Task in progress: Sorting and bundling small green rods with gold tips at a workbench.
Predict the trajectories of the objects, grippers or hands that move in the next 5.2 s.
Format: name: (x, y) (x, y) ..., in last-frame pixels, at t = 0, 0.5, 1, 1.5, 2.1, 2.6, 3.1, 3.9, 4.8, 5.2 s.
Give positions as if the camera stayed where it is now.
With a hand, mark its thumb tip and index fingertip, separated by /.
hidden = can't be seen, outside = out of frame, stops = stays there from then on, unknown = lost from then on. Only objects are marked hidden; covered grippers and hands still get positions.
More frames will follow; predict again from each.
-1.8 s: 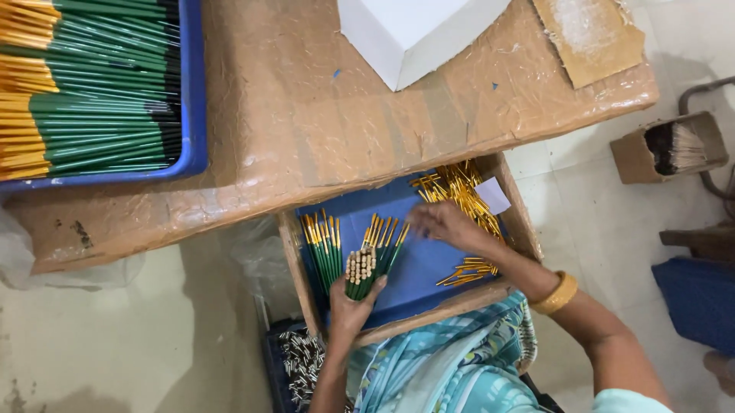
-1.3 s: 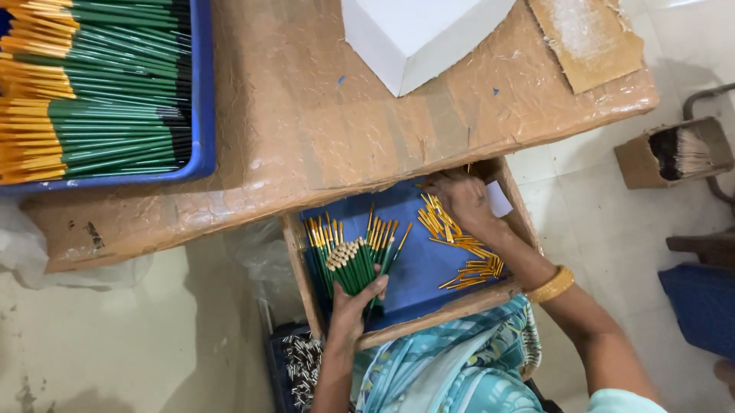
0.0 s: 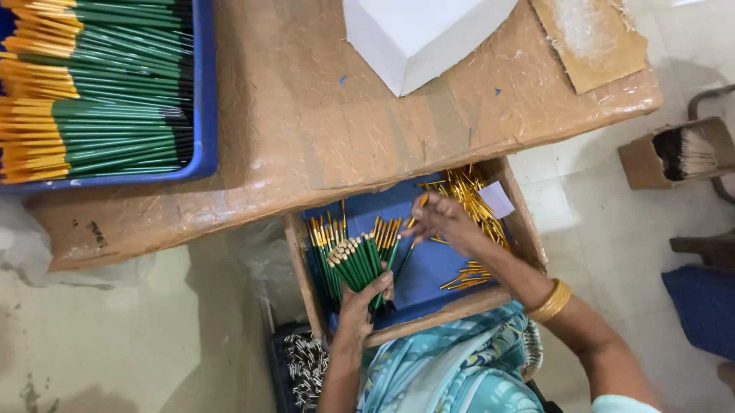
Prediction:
bundle of green rods: (357, 264) (373, 281) (348, 272) (358, 264) (353, 280) (361, 266) (360, 284) (354, 269) (354, 292) (340, 282)
gold brush tip: (418, 210) (414, 231) hidden hidden hidden hidden hidden hidden hidden hidden
left hand: (390, 276)/(384, 267) (394, 282)/(383, 267) (379, 281)/(374, 272) (392, 274)/(388, 268) (377, 288)/(372, 285) (390, 278)/(388, 270) (378, 290)/(368, 277) (384, 281)/(382, 272) (379, 302)/(366, 287) (367, 290)/(363, 285)
right hand: (415, 212)/(413, 214) (409, 233)/(410, 234) (424, 198)/(421, 195) (414, 230)/(412, 232) (437, 213)/(431, 209) (421, 221)/(418, 227) (411, 218)/(421, 217) (416, 224)/(412, 230) (423, 231)/(433, 229) (432, 207)/(426, 199)

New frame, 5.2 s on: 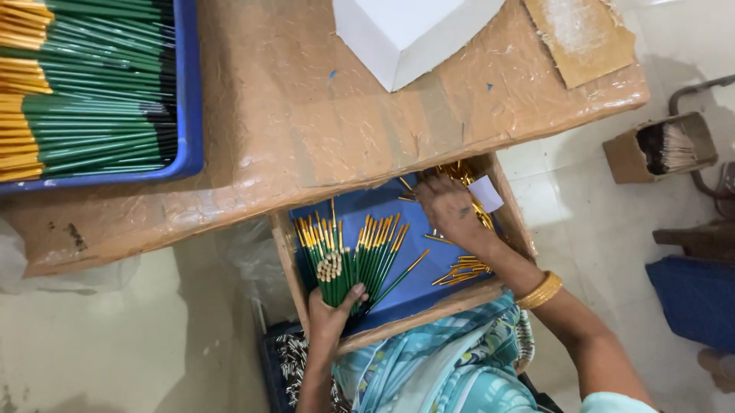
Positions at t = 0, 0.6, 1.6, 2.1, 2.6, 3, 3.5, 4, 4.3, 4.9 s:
bundle of green rods: (334, 279) (350, 266) (345, 270) (373, 285) (341, 278) (345, 271) (373, 282) (344, 270) (351, 264) (372, 280)
gold brush tip: hidden hidden hidden hidden hidden (402, 221) (401, 236) hidden hidden hidden
left hand: (361, 286)/(357, 282) (380, 277)/(377, 271) (373, 278)/(371, 269) (386, 286)/(377, 271) (366, 285)/(361, 278) (376, 276)/(377, 270) (383, 282)/(374, 272) (375, 275)/(370, 267) (380, 274)/(379, 266) (384, 280)/(376, 272)
right hand: (426, 202)/(420, 194) (413, 220)/(410, 226) (406, 218)/(402, 223) (402, 232)/(404, 238) (417, 193)/(415, 175) (402, 216)/(398, 222) (399, 228)/(402, 237) (417, 193)/(410, 187) (409, 213)/(403, 213) (409, 227)/(408, 232)

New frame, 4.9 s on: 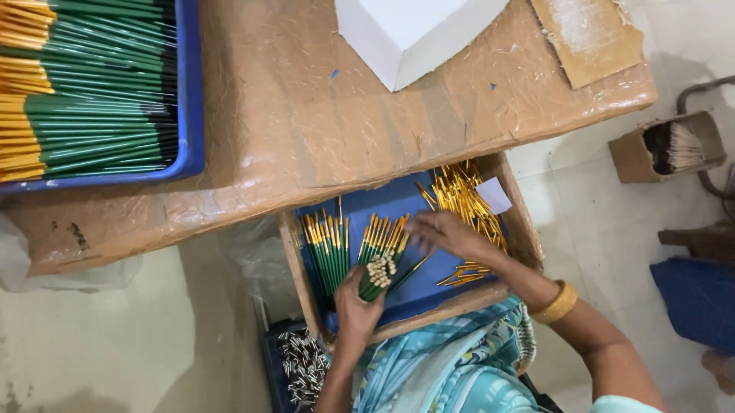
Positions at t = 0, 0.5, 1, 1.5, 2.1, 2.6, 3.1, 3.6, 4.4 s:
bundle of green rods: (376, 278) (348, 270) (363, 257) (365, 254) (373, 277) (349, 263) (372, 273) (344, 273) (364, 265)
gold brush tip: hidden hidden hidden hidden hidden (417, 206) (419, 225) hidden hidden
left hand: (388, 278)/(380, 270) (375, 276)/(371, 268) (391, 267)/(389, 258) (390, 267)/(391, 258) (384, 283)/(376, 269) (377, 273)/(377, 262) (397, 274)/(392, 267) (369, 278)/(365, 268) (395, 271)/(393, 261)
right hand: (413, 226)/(413, 230) (433, 196)/(438, 197) (437, 181)/(438, 174) (426, 204)/(424, 211) (419, 208)/(417, 204) (412, 209)/(409, 207) (414, 229)/(414, 234) (444, 178)/(433, 157) (420, 220)/(418, 224)

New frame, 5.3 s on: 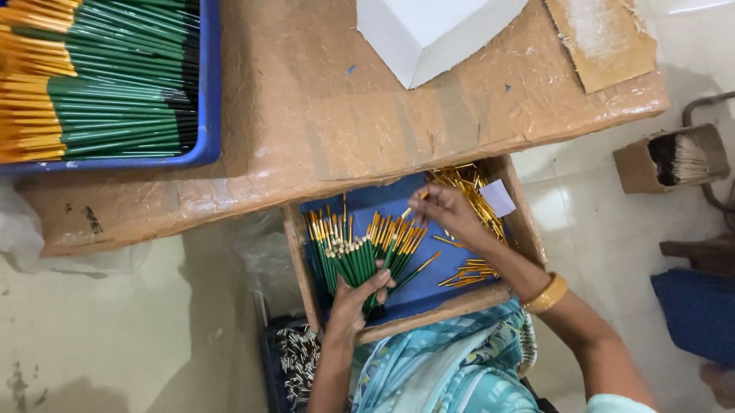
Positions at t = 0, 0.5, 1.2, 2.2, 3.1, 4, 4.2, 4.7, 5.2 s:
bundle of green rods: (355, 263) (367, 271) (351, 271) (349, 279) (377, 276) (363, 259) (363, 267) (348, 278) (365, 261)
gold brush tip: (415, 204) (417, 229) hidden hidden hidden hidden hidden hidden hidden
left hand: (386, 274)/(380, 263) (400, 277)/(393, 272) (375, 277)/(372, 271) (370, 282)/(366, 276) (393, 277)/(387, 267) (390, 271)/(392, 261) (394, 272)/(393, 264) (369, 281)/(368, 274) (391, 272)/(394, 262)
right hand: (413, 205)/(410, 206) (413, 229)/(413, 234) (427, 190)/(427, 182) (429, 178)/(424, 168) (407, 231)/(405, 235) (419, 217)/(414, 223) (414, 228)/(411, 234) (434, 177)/(427, 158) (424, 219)/(421, 224)

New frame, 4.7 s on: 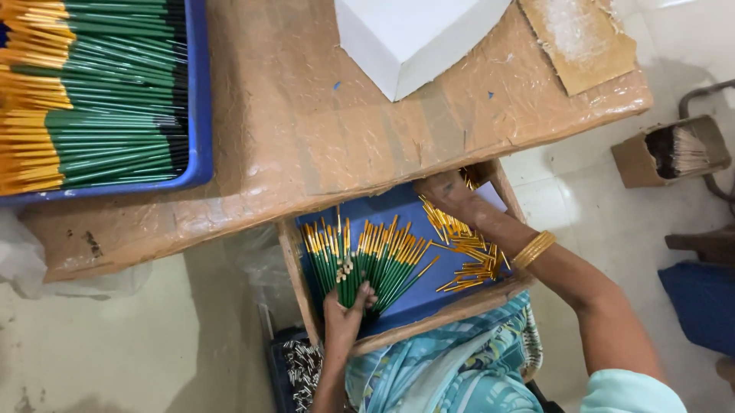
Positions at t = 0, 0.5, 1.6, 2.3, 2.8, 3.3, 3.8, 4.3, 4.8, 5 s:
bundle of green rods: (347, 283) (363, 266) (363, 272) (363, 269) (364, 285) (358, 270) (366, 272) (358, 284) (358, 266) (360, 266)
gold brush tip: hidden hidden hidden hidden hidden (420, 204) (417, 232) hidden hidden hidden
left hand: (368, 285)/(367, 278) (389, 275)/(391, 266) (389, 280)/(390, 271) (394, 283)/(390, 279) (366, 296)/(353, 275) (386, 276)/(386, 264) (400, 277)/(397, 269) (373, 287)/(366, 278) (387, 275)/(388, 263) (387, 275)/(390, 263)
right hand: (428, 179)/(421, 161) (419, 222)/(417, 226) (413, 220)/(411, 225) (412, 237)/(410, 242) (449, 184)/(446, 165) (418, 214)/(415, 210) (415, 232)/(414, 237) (438, 182)/(426, 161) (418, 216)/(416, 218) (423, 218)/(421, 221)

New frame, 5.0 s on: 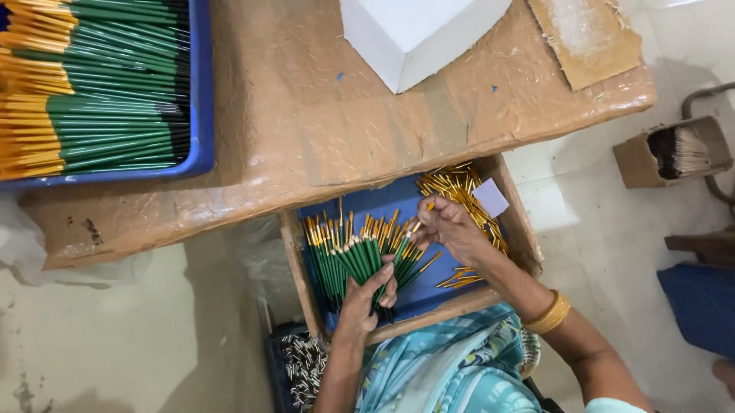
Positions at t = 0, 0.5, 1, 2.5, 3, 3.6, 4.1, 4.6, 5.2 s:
bundle of green rods: (362, 260) (377, 282) (355, 265) (368, 259) (393, 273) (362, 263) (385, 276) (350, 273) (364, 268)
gold brush tip: hidden hidden hidden hidden hidden (423, 208) (419, 231) hidden hidden
left hand: (388, 269)/(392, 258) (386, 287)/(379, 270) (383, 271)/(383, 258) (391, 266)/(398, 258) (394, 278)/(390, 265) (387, 268)/(391, 255) (398, 276)/(394, 261) (371, 278)/(372, 268) (393, 273)/(395, 263)
right hand: (425, 213)/(423, 215) (430, 213)/(435, 216) (422, 197)/(420, 187) (425, 215)/(423, 219) (424, 214)/(423, 219) (421, 210)/(419, 211) (414, 230)/(415, 237) (455, 177)/(447, 163) (422, 221)/(420, 227)

